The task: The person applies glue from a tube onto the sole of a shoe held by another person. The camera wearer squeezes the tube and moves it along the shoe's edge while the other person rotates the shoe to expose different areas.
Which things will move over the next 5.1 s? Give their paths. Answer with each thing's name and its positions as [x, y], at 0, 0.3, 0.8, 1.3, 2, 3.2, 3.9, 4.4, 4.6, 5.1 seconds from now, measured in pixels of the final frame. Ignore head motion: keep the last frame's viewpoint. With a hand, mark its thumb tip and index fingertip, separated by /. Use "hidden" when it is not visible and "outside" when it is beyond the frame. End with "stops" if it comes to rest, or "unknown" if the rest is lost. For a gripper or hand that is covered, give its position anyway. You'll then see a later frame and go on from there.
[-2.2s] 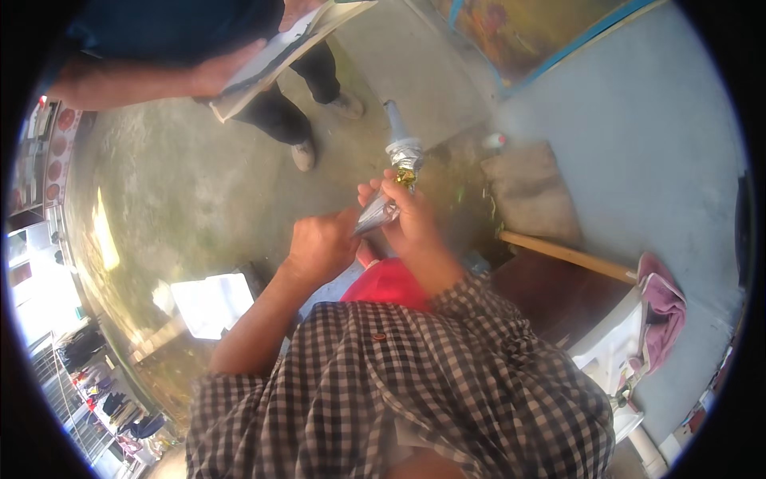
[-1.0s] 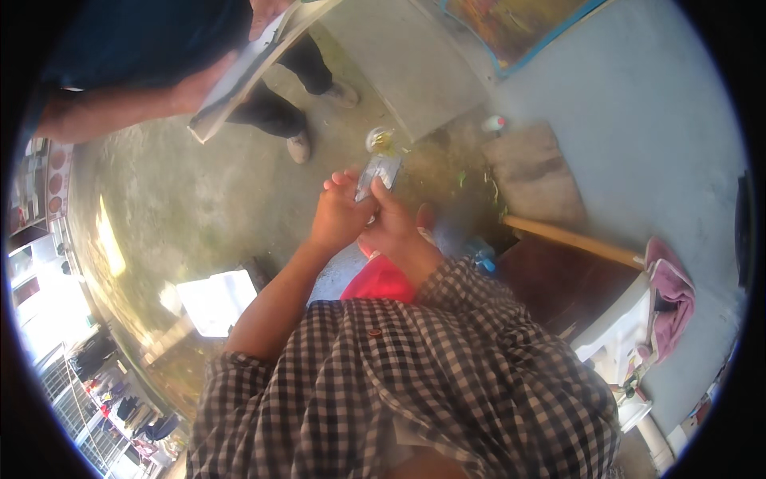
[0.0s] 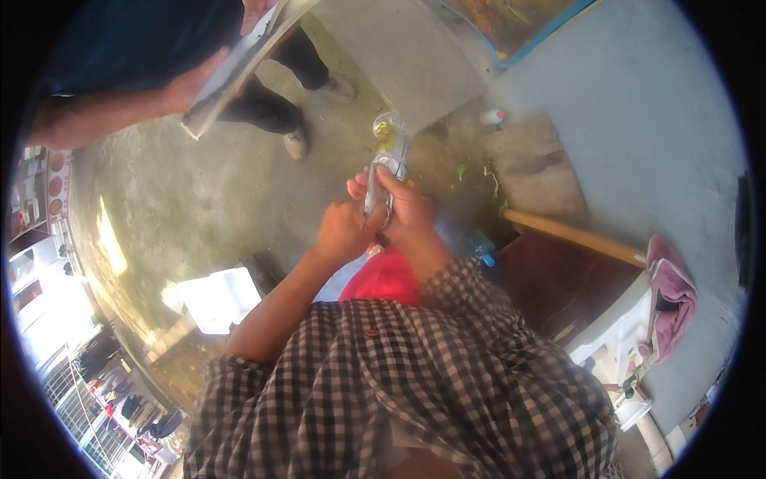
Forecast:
silver foil glue tube with gray nozzle: [385, 159] [383, 163] [379, 165] [378, 168] [383, 163] [274, 185] [230, 180] [232, 169] [235, 167] [229, 183]
left hand: [382, 210]/[371, 214] [371, 231]/[370, 225] [365, 243]/[365, 239] [367, 248]/[359, 256] [362, 232]/[337, 193] [294, 230]/[291, 212] [246, 224]/[239, 220] [241, 217]/[232, 217] [245, 215]/[237, 215] [244, 226]/[241, 226]
right hand: [381, 167]/[371, 171] [376, 177]/[367, 179] [371, 180]/[362, 180] [367, 184]/[363, 181] [359, 195]/[367, 196] [259, 221]/[256, 188] [206, 194]/[211, 163] [206, 179]/[208, 161] [209, 177]/[211, 160] [226, 161]/[219, 143]

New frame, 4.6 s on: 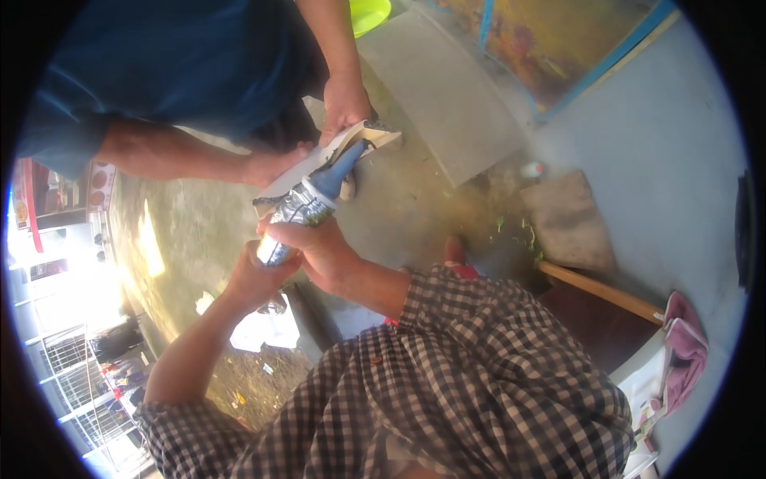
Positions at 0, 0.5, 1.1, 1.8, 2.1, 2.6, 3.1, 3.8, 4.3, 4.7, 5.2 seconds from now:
silver foil glue tube with gray nozzle: [294, 217] [288, 231] [299, 247] [309, 236] [316, 239] [319, 245] [320, 230] [334, 231] [338, 226] [340, 219] [346, 217]
left hand: [300, 259]/[292, 257] [298, 268]/[295, 266] [313, 288]/[307, 295] [319, 275]/[320, 284] [323, 278]/[327, 279] [323, 294]/[325, 284] [313, 274]/[310, 249] [327, 297]/[332, 278] [335, 286]/[340, 287] [338, 282]/[335, 280] [338, 285]/[327, 281]
right hand: [272, 226]/[273, 208] [290, 217]/[282, 197] [312, 201]/[299, 191] [317, 222]/[296, 193] [330, 196]/[310, 172] [330, 191]/[303, 183] [297, 304]/[272, 260] [300, 288]/[284, 266] [303, 275]/[297, 263] [308, 262]/[304, 251] [308, 260]/[308, 252]

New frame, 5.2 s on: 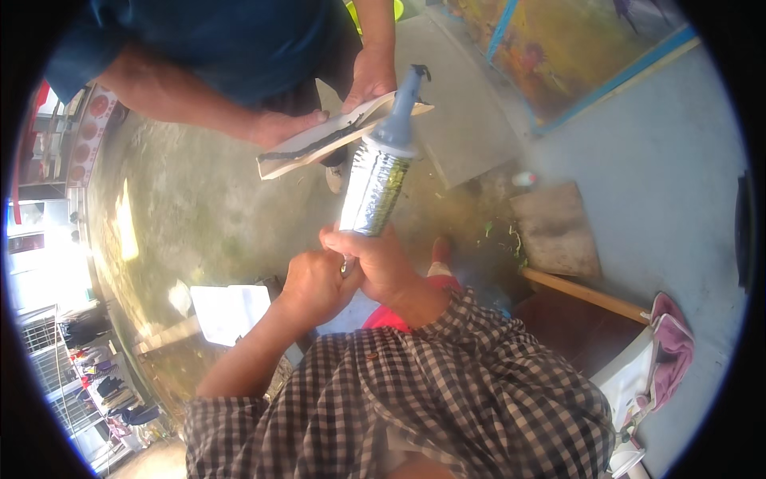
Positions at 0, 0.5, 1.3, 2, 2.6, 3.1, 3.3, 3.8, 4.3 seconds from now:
silver foil glue tube with gray nozzle: [372, 198] [369, 193] [361, 197] [359, 194] [324, 194] [317, 196] [317, 195] [309, 188] [308, 180]
left hand: [355, 269]/[341, 264] [357, 251]/[349, 219] [372, 236]/[367, 233] [371, 233]/[370, 235] [326, 233]/[326, 225] [325, 234]/[321, 211] [319, 234]/[315, 210] [314, 229]/[306, 207] [309, 218]/[299, 204]
right hand: [332, 237]/[331, 230] [334, 234]/[329, 232] [325, 238]/[322, 236] [316, 251]/[316, 251] [307, 237]/[297, 193] [296, 228]/[284, 191] [295, 225]/[281, 193] [287, 215]/[283, 175] [294, 195]/[291, 162]

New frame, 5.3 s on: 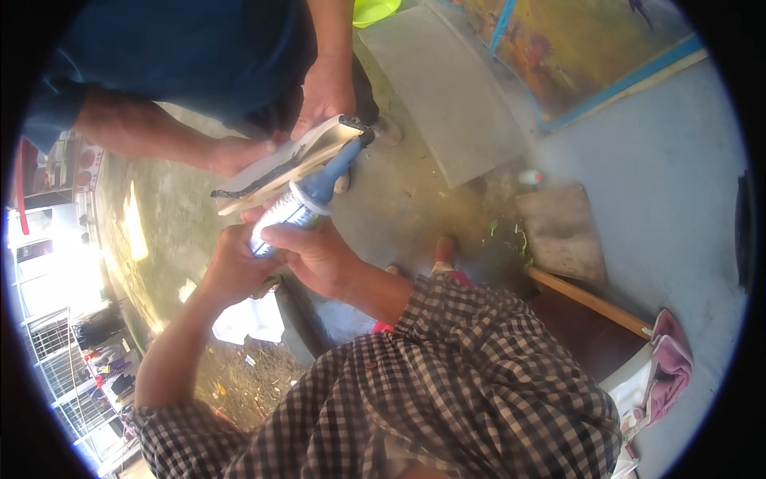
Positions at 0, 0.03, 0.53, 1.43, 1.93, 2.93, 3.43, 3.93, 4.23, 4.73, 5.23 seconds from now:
silver foil glue tube with gray nozzle: [287, 217] [287, 217] [276, 222] [267, 228] [258, 232] [247, 243] [239, 251] [233, 256] [234, 255] [230, 262] [227, 265]
left hand: [289, 254]/[283, 227] [289, 254]/[282, 226] [278, 261]/[269, 218] [268, 265]/[259, 243] [260, 270]/[252, 249] [248, 282]/[240, 233] [241, 288]/[232, 241] [244, 293]/[227, 263] [236, 294]/[228, 265] [239, 296]/[227, 278] [236, 300]/[225, 274]
right hand: [268, 234]/[268, 204] [266, 234]/[267, 204] [258, 241]/[252, 209] [247, 246]/[247, 215] [239, 252]/[241, 219] [230, 265]/[230, 233] [224, 271]/[223, 241] [219, 275]/[218, 247] unknown

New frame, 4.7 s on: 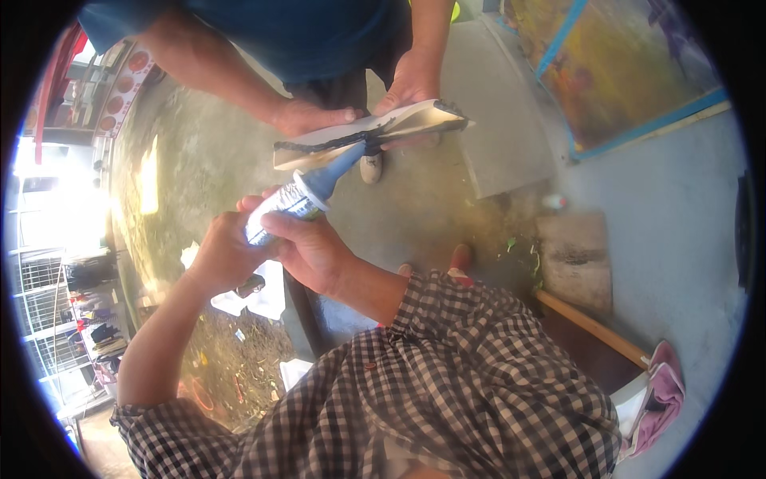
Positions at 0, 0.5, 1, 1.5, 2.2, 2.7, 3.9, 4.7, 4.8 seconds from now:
silver foil glue tube with gray nozzle: [283, 207] [278, 210] [270, 214] [266, 219] [261, 221] [250, 218] [237, 219] [228, 218] [227, 218]
left hand: [282, 246]/[270, 226] [276, 250]/[268, 222] [266, 252]/[256, 233] [263, 256]/[257, 221] [259, 260]/[252, 223] [251, 259]/[242, 229] [237, 258]/[227, 235] [233, 254]/[222, 238] [232, 253]/[221, 237]
right hand: [268, 220]/[269, 194] [266, 223]/[266, 195] [256, 228]/[257, 200] [251, 234]/[251, 206] [248, 234]/[247, 208] [236, 231]/[236, 207] [221, 230]/[222, 206] [212, 226]/[211, 207] [210, 226]/[210, 207]

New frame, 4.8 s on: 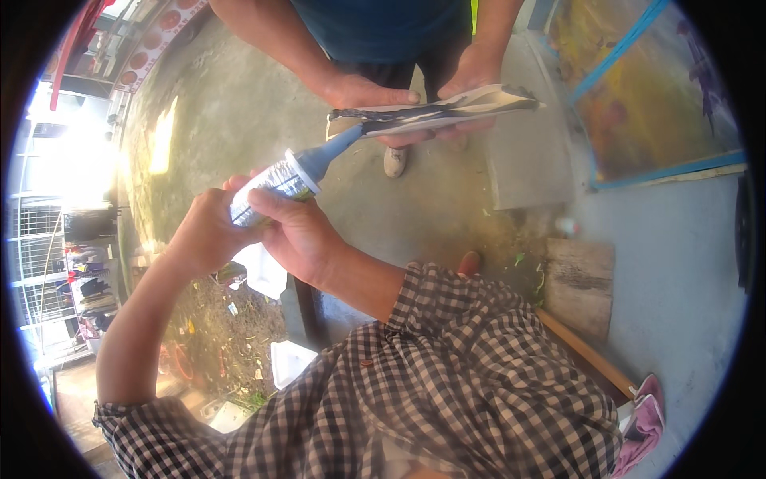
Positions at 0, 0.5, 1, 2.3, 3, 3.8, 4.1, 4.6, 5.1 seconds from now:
silver foil glue tube with gray nozzle: [270, 189] [267, 192] [258, 192] [241, 213] [241, 211] [256, 221] [260, 219] [273, 229] [292, 231]
left hand: [268, 229]/[257, 209] [258, 235]/[255, 189] [250, 236]/[246, 190] [245, 260]/[218, 225] [248, 259]/[226, 231] [264, 263]/[249, 236] [269, 256]/[255, 253] [284, 268]/[267, 250] [299, 270]/[282, 253]
right hand: [255, 195]/[254, 175] [252, 199]/[249, 179] [245, 197]/[244, 179] [223, 218]/[216, 207] [224, 215]/[216, 208] [239, 228]/[235, 218] [243, 225]/[238, 220] [257, 235]/[255, 226] [276, 238]/[275, 227]

